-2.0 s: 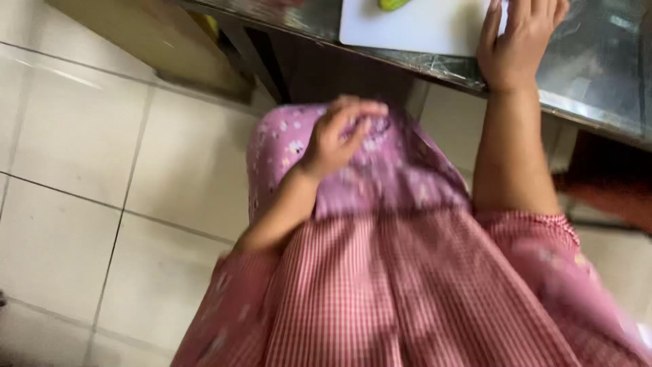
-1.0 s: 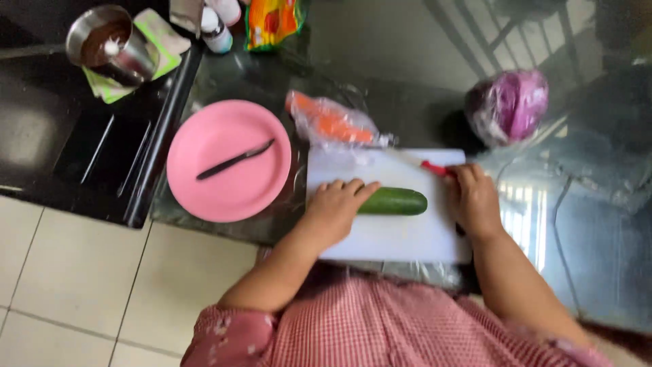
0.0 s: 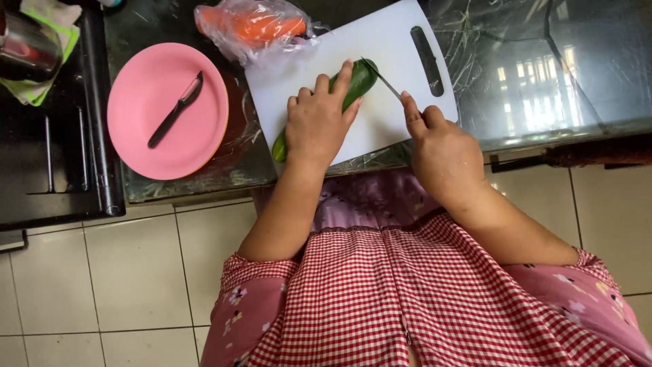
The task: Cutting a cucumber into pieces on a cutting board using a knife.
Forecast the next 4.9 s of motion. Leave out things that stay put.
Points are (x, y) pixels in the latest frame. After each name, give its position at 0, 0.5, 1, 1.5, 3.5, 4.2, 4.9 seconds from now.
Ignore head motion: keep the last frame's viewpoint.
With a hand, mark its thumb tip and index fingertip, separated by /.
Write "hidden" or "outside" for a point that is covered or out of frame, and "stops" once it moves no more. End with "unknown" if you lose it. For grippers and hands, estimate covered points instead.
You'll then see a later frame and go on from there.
green cucumber: (328, 108) (334, 105) (327, 105) (318, 110) (275, 121) stops
red-handled knife: (395, 93) (388, 81) (405, 112) (414, 99) (268, 74) stops
clear plastic bag: (255, 31) (255, 31) (255, 31) (255, 31) (302, 14) outside outside
two orange carrots: (255, 25) (255, 25) (255, 25) (255, 25) (290, 26) (315, 13) outside
left hand: (357, 105)/(348, 62) (361, 106)/(351, 65) (359, 105)/(349, 60) (346, 116)/(326, 71) unknown
right hand: (427, 139)/(407, 96) (419, 137)/(400, 92) (431, 171)/(422, 118) (436, 116)/(429, 97) (315, 14)/(315, 14) (370, 12)/(368, 8) outside

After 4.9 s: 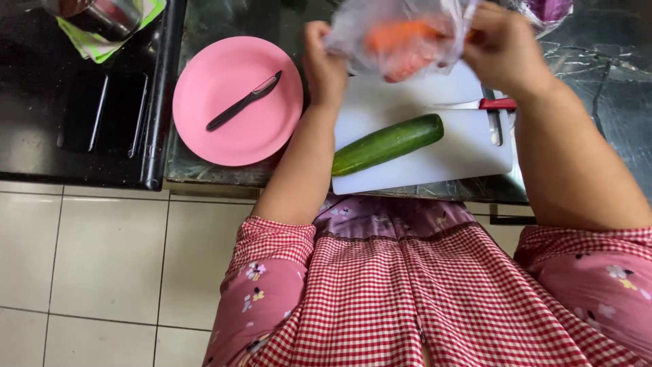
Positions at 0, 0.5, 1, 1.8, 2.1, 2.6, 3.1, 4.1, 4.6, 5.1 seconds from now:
green cucumber: (387, 144) (387, 144) (387, 144) (387, 144) (387, 144) (387, 144) (397, 135) (376, 133) stops
clear plastic bag: (399, 37) (411, 49) (393, 46) (396, 36) (394, 34) (385, 28) (385, 28) (415, 39) (387, 41) (394, 38)
two orange carrots: (405, 47) (406, 64) (403, 58) (424, 58) (425, 62) (589, 66) (586, 72) (594, 84) stops
left hand: (345, 41)/(334, 28) (357, 43)/(348, 28) (342, 52)/(330, 20) (336, 52)/(345, 27) (330, 50)/(329, 31) (349, 41)/(311, 7) (392, 149)/(376, 105) outside/(395, 14) (370, 10)/(370, 9) (355, 25)/(363, 6)
right hand: (450, 46)/(442, 29) (446, 62)/(443, 61) (443, 56)/(431, 42) (436, 74)/(433, 44) (466, 60)/(453, 61) (627, 73)/(634, 59) (589, 83)/(583, 76) (434, 21)/(438, 9) (412, 58)/(415, 52) (432, 28)/(424, 30)

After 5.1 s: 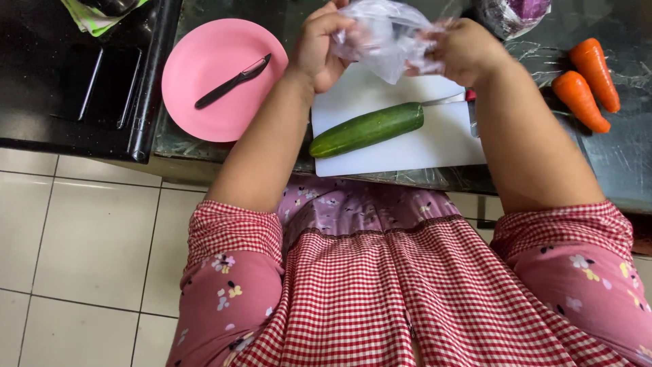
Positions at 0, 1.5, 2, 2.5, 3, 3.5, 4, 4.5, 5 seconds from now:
green cucumber: (367, 129) (385, 123) (392, 121) (403, 114) stops
red-handled knife: (461, 97) (506, 121) (463, 135) (423, 132) stops
clear plastic bag: (387, 39) (354, 59) stops
left hand: (349, 24)/(359, 6) (389, 140)/(403, 105) (381, 144)/(384, 96) (390, 144)/(394, 108) (391, 142)/(403, 109) stops
right hand: (426, 31)/(419, 33) (508, 134)/(503, 129) (467, 168)/(467, 136) (432, 186)/(432, 142) (432, 185)/(428, 142) (435, 189)/(428, 143) (432, 188)/(428, 144) (432, 188)/(428, 143) (427, 185)/(425, 142)

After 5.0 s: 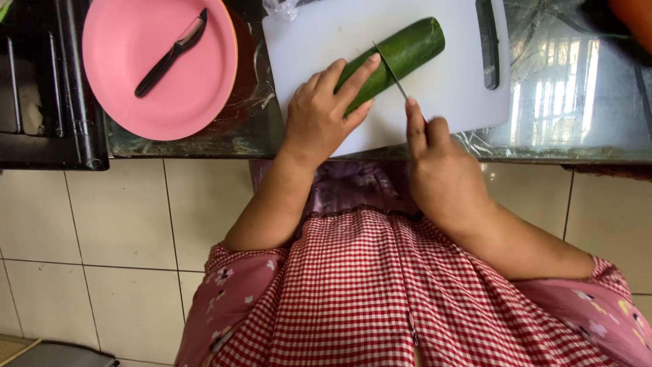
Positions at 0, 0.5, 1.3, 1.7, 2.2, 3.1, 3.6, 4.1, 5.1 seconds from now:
green cucumber: (384, 65) (381, 63) (396, 59) (393, 58) (398, 39) (362, 68) (358, 80) (364, 90) (370, 58)
red-handled knife: (402, 92) (396, 90) (449, 142) (413, 20) (425, 6) (448, 16) (429, 52) (382, 53) (408, 79)
tapered cucumber half: hidden hidden (331, 110) (258, 28) outside outside stops
left hand: (368, 101)/(372, 55) (366, 99)/(370, 53) (351, 114)/(342, 55) (298, 46)/outside outside (360, 77)/(337, 20) (339, 59)/(339, 58) (333, 50)/(333, 48) (387, 83)/(363, 36)
right hand: (422, 157)/(415, 100) (414, 150)/(407, 94) (471, 180)/(464, 137) (409, 83)/(419, 13) (402, 65)/(420, 17) (420, 84)/(440, 47) (419, 100)/(424, 74) (365, 119)/(373, 66) (437, 138)/(426, 88)

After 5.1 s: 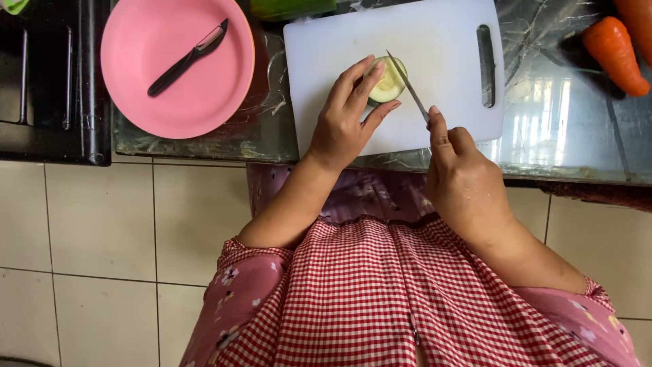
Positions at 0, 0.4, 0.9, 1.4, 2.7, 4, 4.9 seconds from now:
green cucumber: (384, 81) (386, 80) (388, 78) (387, 80) (365, 83) (368, 80) (358, 85)
red-handled knife: (417, 101) (415, 101) (408, 98) (409, 111) (402, 101) (391, 104) (411, 104)
left hand: (396, 104)/(381, 61) (396, 102)/(382, 61) (394, 101)/(382, 62) (393, 101)/(382, 62) (374, 100)/(357, 60) (377, 96)/(360, 53) (363, 104)/(355, 63)
right hand: (439, 154)/(433, 109) (437, 160)/(432, 111) (431, 166)/(426, 110) (427, 167)/(423, 113) (427, 157)/(421, 112) (417, 162)/(409, 113) (438, 155)/(433, 112)

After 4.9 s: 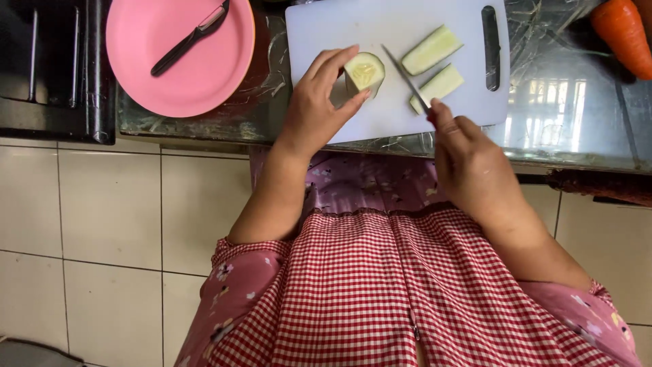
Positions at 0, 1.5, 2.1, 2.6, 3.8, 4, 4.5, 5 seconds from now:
red-handled knife: (416, 92) (389, 102) (404, 129) (439, 121) outside (606, 157) (391, 102) (381, 97)
left hand: (368, 93)/(361, 50) (374, 95)/(356, 59) (371, 98)/(358, 58) (367, 94)/(358, 51) (359, 100)/(358, 59) (364, 97)/(365, 59) (361, 96)/(357, 67) (362, 97)/(357, 70)
right hand: (441, 144)/(437, 100) (416, 161)/(407, 109) (432, 184)/(424, 138) (432, 153)/(447, 137) (627, 199)/(640, 201) (583, 183)/(592, 162) (420, 157)/(409, 113) (410, 163)/(402, 114)

